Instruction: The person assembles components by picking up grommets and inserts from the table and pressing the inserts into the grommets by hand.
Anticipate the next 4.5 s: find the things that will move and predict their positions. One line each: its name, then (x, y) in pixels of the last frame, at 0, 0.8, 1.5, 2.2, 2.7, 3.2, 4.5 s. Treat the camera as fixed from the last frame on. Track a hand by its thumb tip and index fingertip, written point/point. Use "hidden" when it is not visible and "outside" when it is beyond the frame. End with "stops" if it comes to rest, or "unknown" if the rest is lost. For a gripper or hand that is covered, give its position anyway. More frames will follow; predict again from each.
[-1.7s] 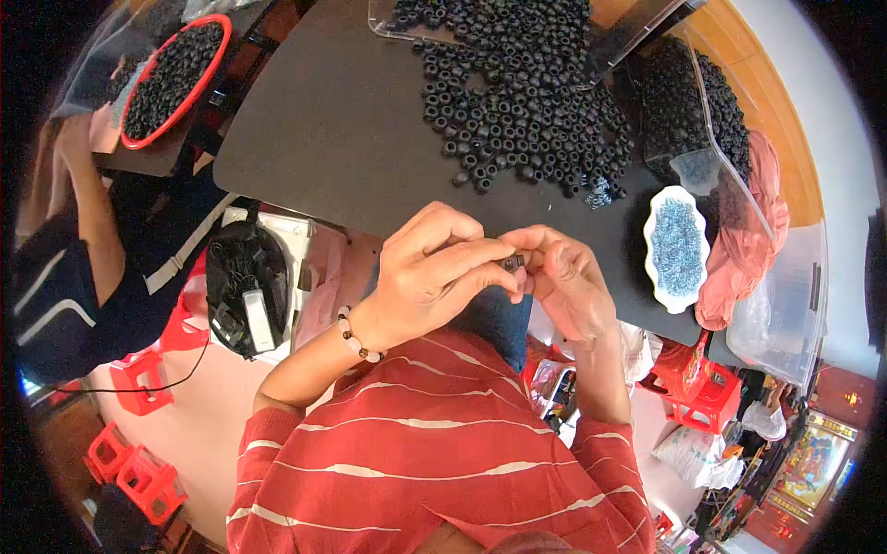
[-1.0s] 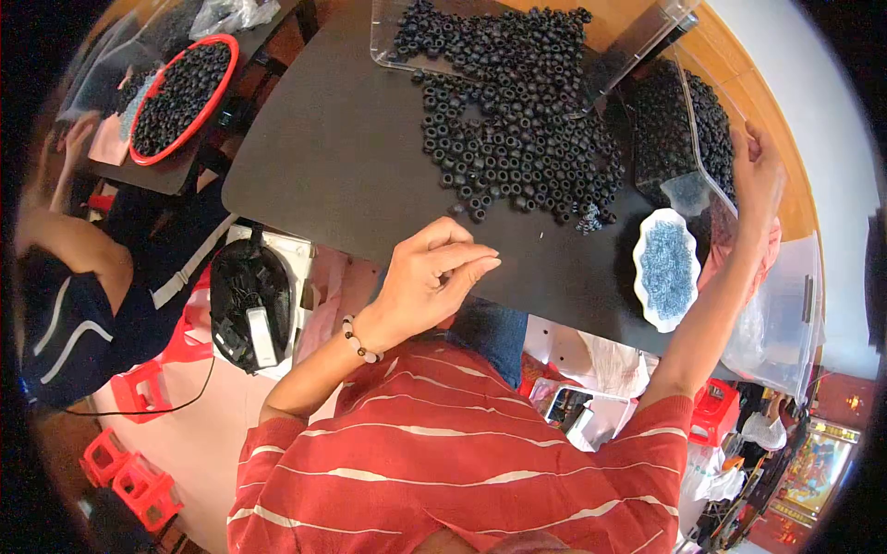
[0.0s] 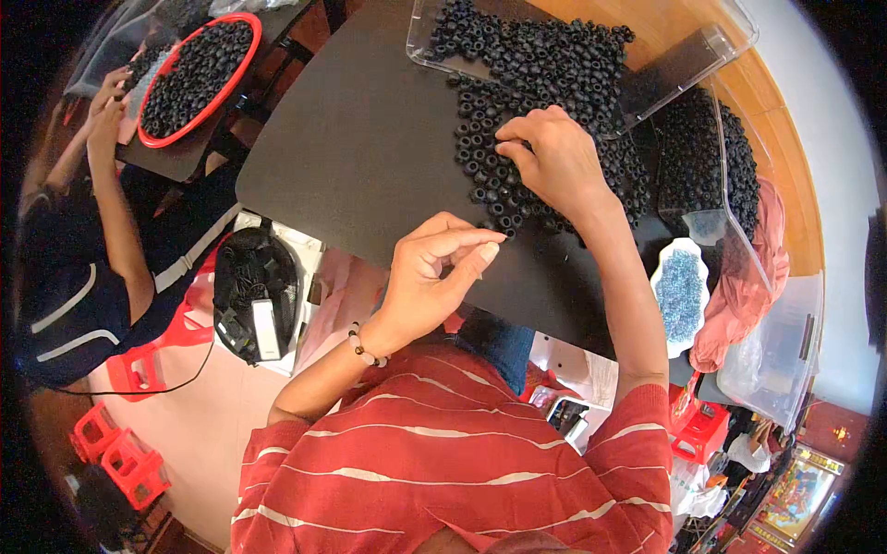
black grommet: hidden (487, 231) (473, 232) (529, 276) (530, 282) hidden (547, 309)
left hand: (488, 253)/(500, 240) (480, 234)/(484, 221) (466, 237)/(471, 224) (523, 273)/(531, 261) (525, 281)/(534, 268) (545, 288)/(551, 265) (541, 314)/(548, 295)
right hand: (508, 146)/(513, 140) (503, 239)/(501, 221) (513, 138)/(510, 132) (622, 270)/(626, 261) (608, 249)/(612, 246) (625, 264)/(609, 265) (563, 307)/(560, 296)

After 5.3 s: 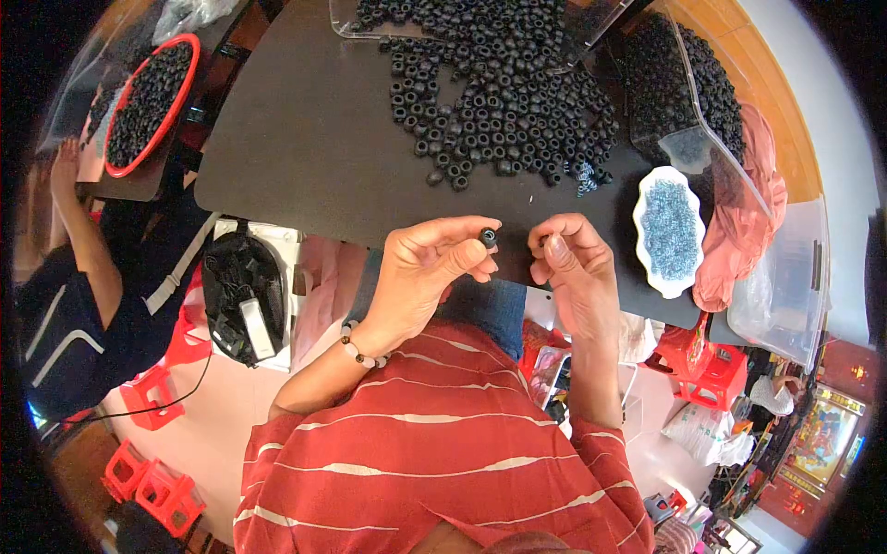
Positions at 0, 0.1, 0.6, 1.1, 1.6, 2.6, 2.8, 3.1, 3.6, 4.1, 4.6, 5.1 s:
black grommet: (488, 237) (490, 241) (498, 252) (513, 265) (514, 274) (515, 268) (513, 261) (512, 262) (512, 263) (517, 267) (528, 288) (527, 308)
black plastic insert: hidden hidden (542, 254) (536, 265) (525, 274) (535, 262) (545, 251) (539, 258) (529, 266) (528, 266) (539, 288) (539, 308)
small blue metal spring: (489, 237) (492, 241) (499, 252) (514, 265) hidden hidden hidden hidden hidden hidden hidden hidden
left hand: (479, 250)/(491, 227) (483, 252)/(494, 226) (494, 269)/(503, 240) (509, 284)/(514, 252) (507, 285)/(517, 261) (509, 278)/(513, 255) (504, 272)/(509, 250) (504, 270)/(510, 249) (499, 273)/(509, 252) (509, 276)/(520, 254) (509, 290)/(532, 268) (521, 308)/(538, 292)
right hand: (553, 237)/(539, 230) (554, 239)/(540, 232) (552, 256)/(543, 244) (552, 267)/(545, 263) (534, 278)/(536, 271) (548, 253)/(540, 252) (561, 248)/(549, 243) (557, 254)/(542, 246) (546, 261)/(537, 258) (535, 268)/(537, 263) (551, 286)/(520, 275) (558, 310)/(528, 299)

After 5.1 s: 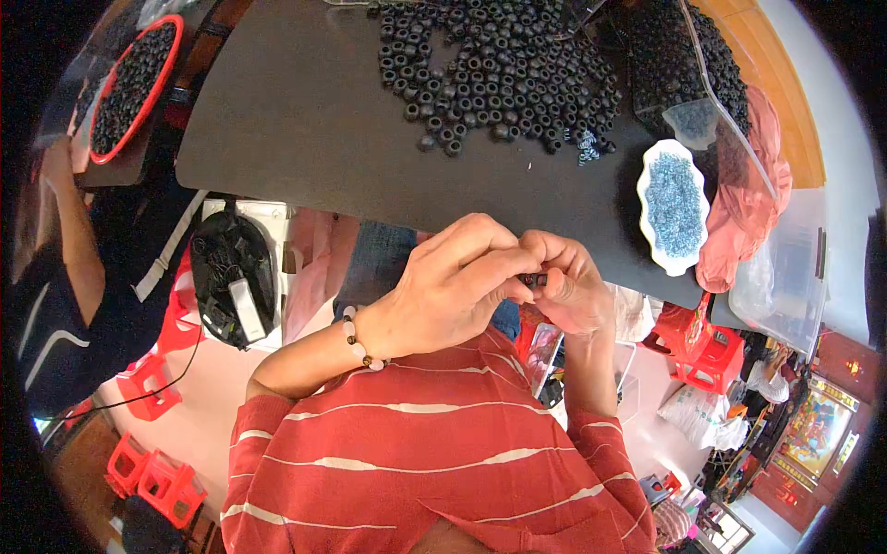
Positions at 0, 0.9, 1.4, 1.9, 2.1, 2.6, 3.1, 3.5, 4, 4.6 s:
black grommet: (528, 280) (528, 260) (527, 282) (520, 287) (523, 273) (525, 240) (532, 243) (530, 236) (535, 244) (534, 247)
black plastic insert: (541, 280) (538, 260) (538, 283) (534, 277) (532, 274) (537, 240) (546, 236) (554, 232) stops
left hand: (521, 280)/(540, 262) (515, 260)/(532, 242) (514, 279)/(540, 267) (504, 284)/(531, 274) (512, 274)/(531, 260) (518, 245)/(528, 227) (522, 244)/(534, 232) (519, 244)/(532, 223) (522, 253)/(533, 231) (522, 255)/(533, 234)
right hand: (562, 282)/(528, 271) (557, 254)/(519, 249) (559, 284)/(529, 274) (543, 281)/(526, 282) (548, 266)/(528, 277) (546, 242)/(536, 252) (544, 232)/(545, 247) (567, 222)/(548, 212) (579, 228)/(557, 214) (577, 231)/(562, 227)

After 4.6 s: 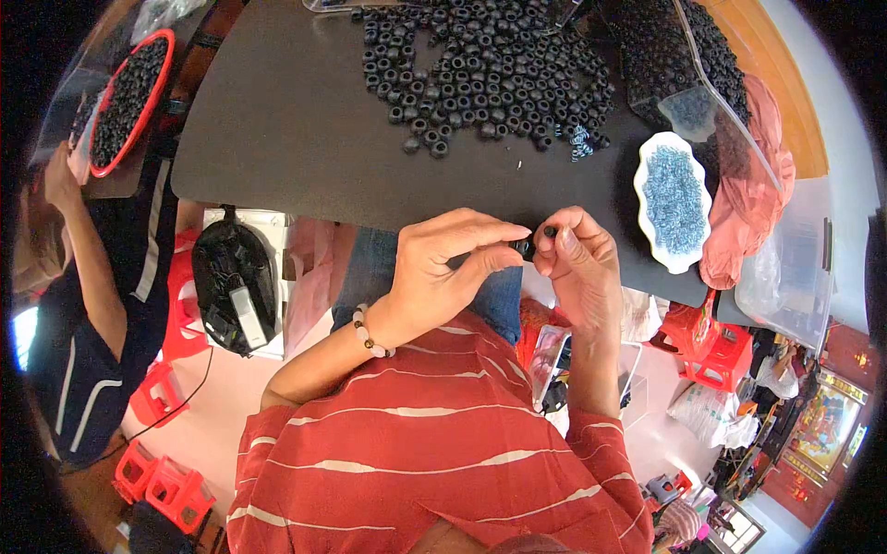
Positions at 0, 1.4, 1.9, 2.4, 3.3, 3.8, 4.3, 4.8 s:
black grommet: (523, 248) (515, 324) (513, 283) (504, 250) hidden hidden hidden hidden
black plastic insert: (550, 231) (525, 323) (517, 283) (510, 247) hidden hidden hidden hidden
left hand: (511, 257)/(520, 235) (492, 320)/(520, 307) (498, 286)/(511, 269) (489, 261)/(496, 239) (470, 234)/(470, 229) (471, 226)/(478, 217) (499, 228)/(505, 202) (489, 225)/(496, 199)
right hand: (567, 230)/(552, 226) (536, 330)/(509, 312) (534, 270)/(501, 273) (535, 248)/(511, 250) (736, 67)/(737, 64) (548, 149)/(562, 139) (513, 239)/(513, 215) (581, 162)/(587, 158)

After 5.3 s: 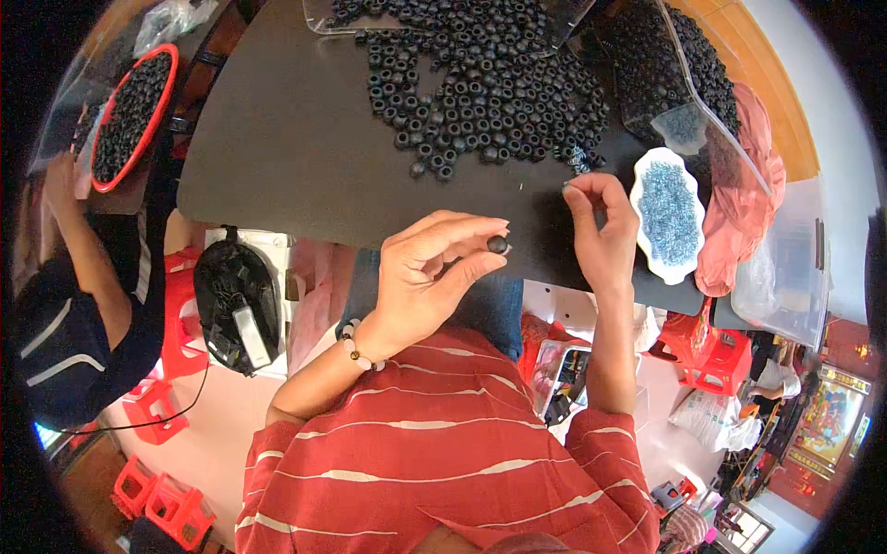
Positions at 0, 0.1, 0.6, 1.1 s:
small blue metal spring: (567, 183) (567, 192) (553, 218) (529, 251)
left hand: (495, 263)/(498, 220) (490, 256)/(495, 221) (458, 224)/(496, 237) (490, 264)/(498, 239)
right hand: (570, 193)/(576, 188) (569, 199)/(572, 196) (560, 220)/(558, 219) (539, 254)/(534, 247)

